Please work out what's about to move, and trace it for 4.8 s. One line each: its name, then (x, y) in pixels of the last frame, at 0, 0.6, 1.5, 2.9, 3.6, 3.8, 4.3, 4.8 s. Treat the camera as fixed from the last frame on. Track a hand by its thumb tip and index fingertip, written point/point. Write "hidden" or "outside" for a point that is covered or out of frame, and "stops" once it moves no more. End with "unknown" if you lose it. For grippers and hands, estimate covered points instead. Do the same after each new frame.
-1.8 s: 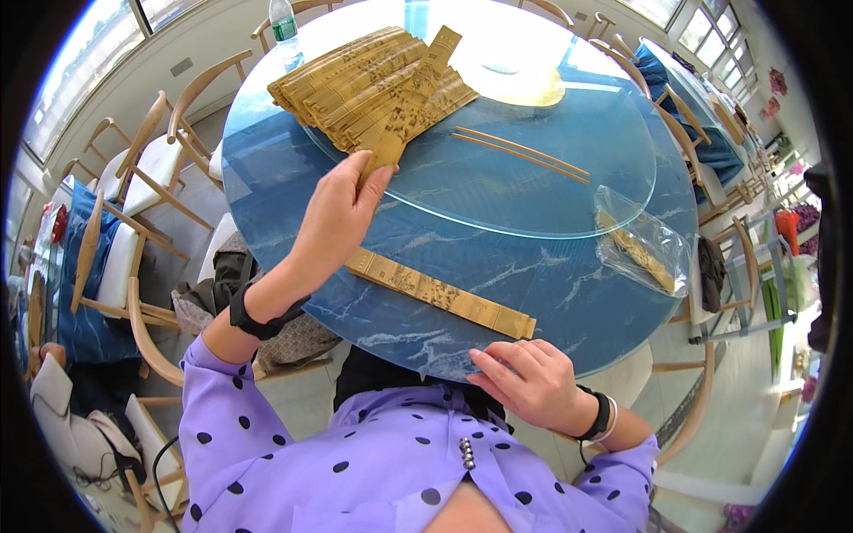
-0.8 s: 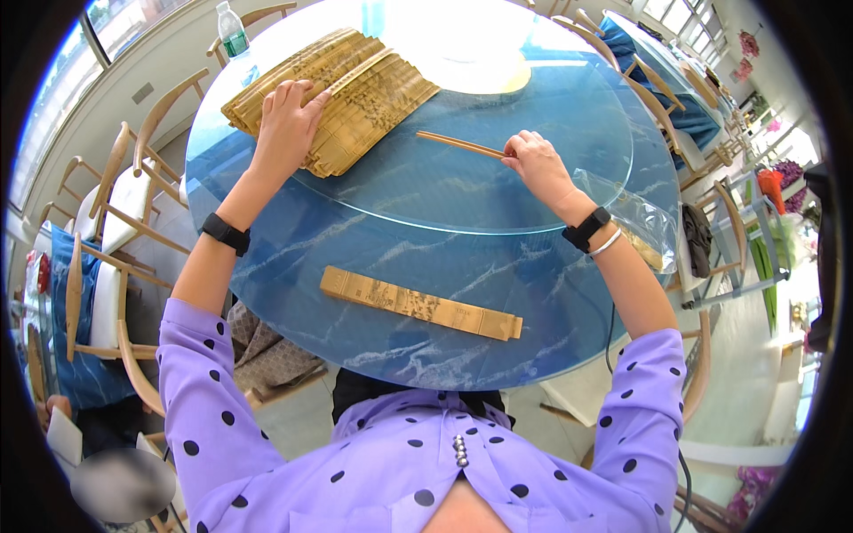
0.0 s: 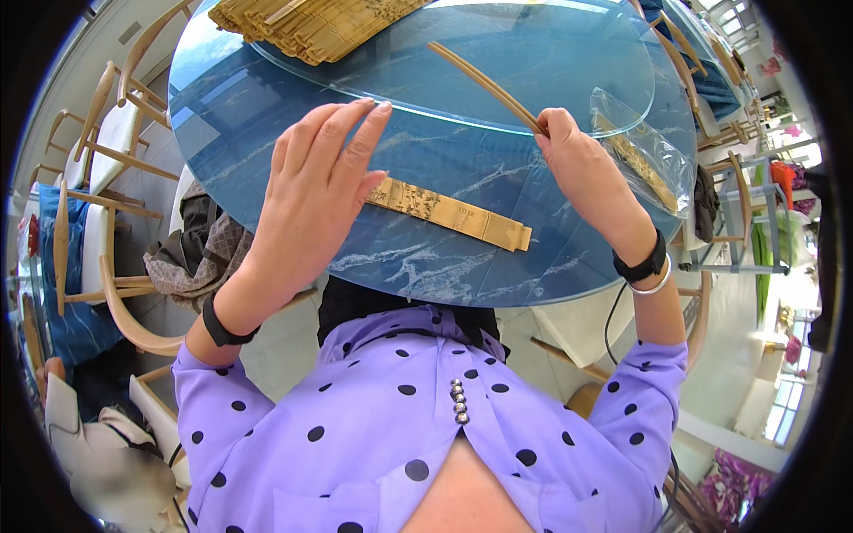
pair of wooden chopsticks: (496, 92) (506, 238) (534, 221) (508, 230) (522, 269) (515, 269) (504, 277) (491, 281)
gold paper chopstick sleeve: hidden hidden (426, 232) (390, 249) (370, 221) (371, 222) (376, 224) (381, 207)
left hand: (376, 174)/(387, 109) (465, 245)/(477, 196) (457, 278)/(478, 211) (476, 295)/(467, 276) (458, 269)/(455, 228) (458, 268)/(455, 229) (467, 275)/(464, 246) (449, 228)/(452, 227)
right hand: (537, 143)/(548, 135) (532, 272)/(538, 270) (518, 269)/(510, 268) (482, 290)/(483, 290) (560, 291)/(564, 272) (550, 299)/(552, 275) (542, 295)/(538, 301) (521, 293)/(511, 307)

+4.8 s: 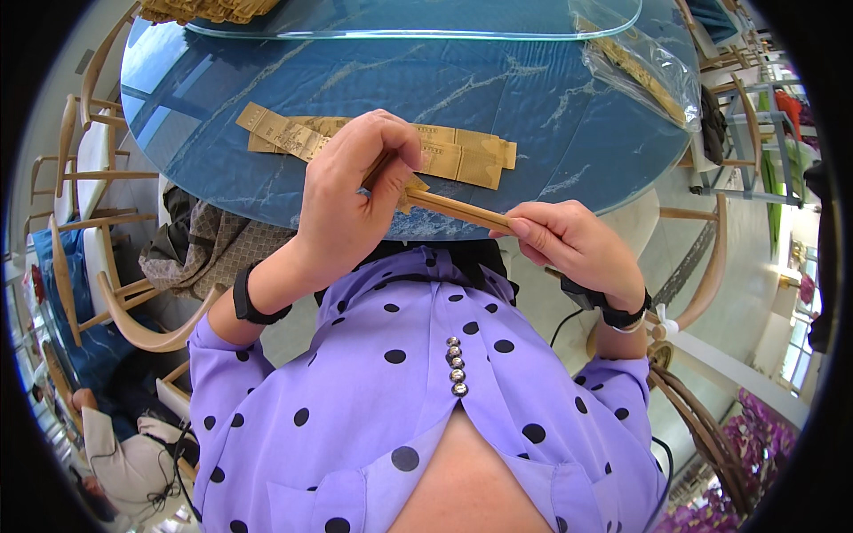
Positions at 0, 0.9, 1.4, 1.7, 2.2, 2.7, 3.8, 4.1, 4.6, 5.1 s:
pair of wooden chopsticks: (456, 209) (424, 188) (414, 177) (406, 178) (417, 172) (432, 169) (422, 174) (420, 173) (419, 175) (424, 180)
gold paper chopstick sleeve: (320, 147) (317, 102) (286, 83) (293, 91) (199, 118) (213, 102) (202, 92) (218, 90) (220, 97) (230, 105)
left hand: (407, 155)/(408, 152) (342, 140)/(376, 132) (358, 148)/(368, 153) (360, 145)/(373, 144) (238, 127)/(278, 119) (248, 131)/(301, 135) (261, 116)/(304, 110) (286, 117)/(331, 119) (282, 119)/(327, 122) (276, 124)/(320, 120)
right hand: (511, 221)/(503, 239) (474, 217)/(448, 224) (457, 215)/(432, 207) (445, 215)/(420, 207) (497, 243)/(510, 241) (497, 241)/(514, 245) (484, 249)/(497, 255) stops

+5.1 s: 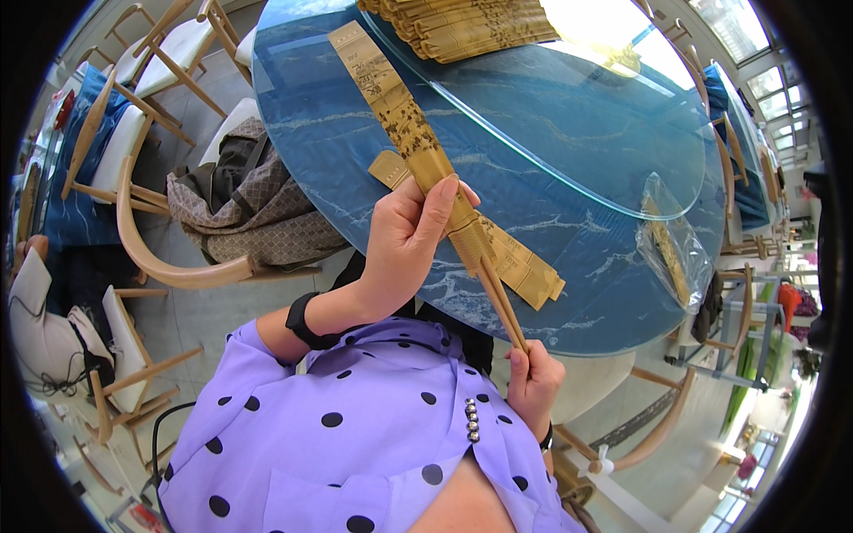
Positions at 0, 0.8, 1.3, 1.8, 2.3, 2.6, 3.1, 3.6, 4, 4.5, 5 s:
pair of wooden chopsticks: (488, 276) (498, 303) (506, 317) (512, 332) (514, 332) (509, 321) (518, 322) (522, 325) (521, 324) (517, 325) (522, 331)
gold paper chopstick sleeve: (412, 136) (412, 161) (420, 173) (433, 189) (438, 195) (426, 188) (430, 184) (436, 192) (436, 192) (434, 189) (447, 200)
left hand: (445, 184)/(468, 199) (433, 172)/(467, 201) (429, 171)/(466, 198) (435, 180)/(469, 206) (427, 170)/(459, 195) (405, 154)/(437, 179) (417, 163)/(442, 192) (413, 150)/(445, 176) (417, 148)/(443, 177) (417, 150)/(438, 183) (424, 166)/(441, 190)
right hand: (508, 346)/(512, 354) (505, 344)/(510, 351) (503, 343)/(510, 352) (502, 342)/(507, 351) (501, 335)/(509, 335) (506, 335)/(516, 330) (514, 335)/(521, 333) (514, 332)/(521, 331) (513, 331)/(520, 329) stops

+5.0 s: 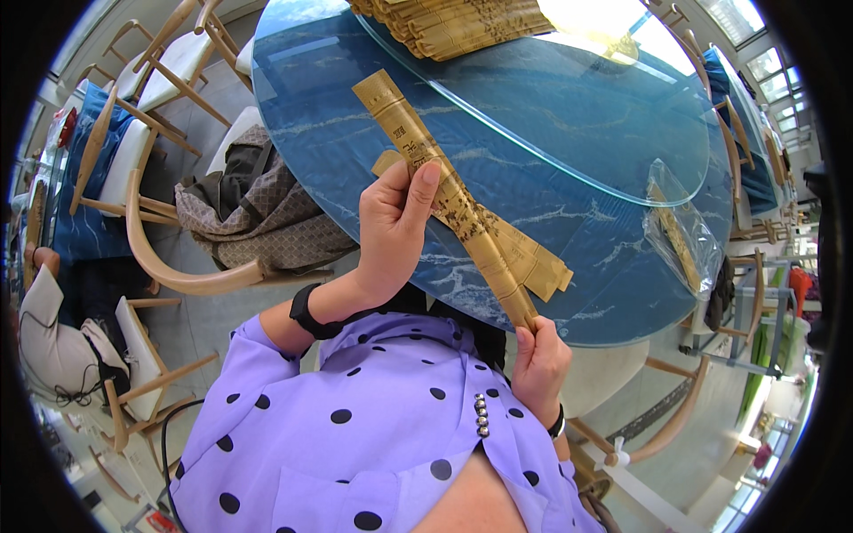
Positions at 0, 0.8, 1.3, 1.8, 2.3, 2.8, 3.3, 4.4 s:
pair of wooden chopsticks: (532, 324) (507, 320) hidden hidden hidden hidden hidden hidden
gold paper chopstick sleeve: (449, 195) (433, 198) (431, 203) (439, 214) (441, 220) (447, 219) (490, 194) hidden
left hand: (424, 162)/(443, 185) (395, 126)/(427, 160) (411, 132)/(432, 165) (425, 145)/(438, 182) (431, 152)/(445, 192) (444, 159)/(454, 198) (495, 233)/(493, 253) outside
right hand: (514, 326)/(524, 326) (496, 334)/(519, 312) (488, 353)/(487, 338) (481, 355)/(481, 343) (476, 354)/(474, 342) (464, 352)/(461, 338) (478, 341)/(478, 328) (535, 312)/(549, 309)

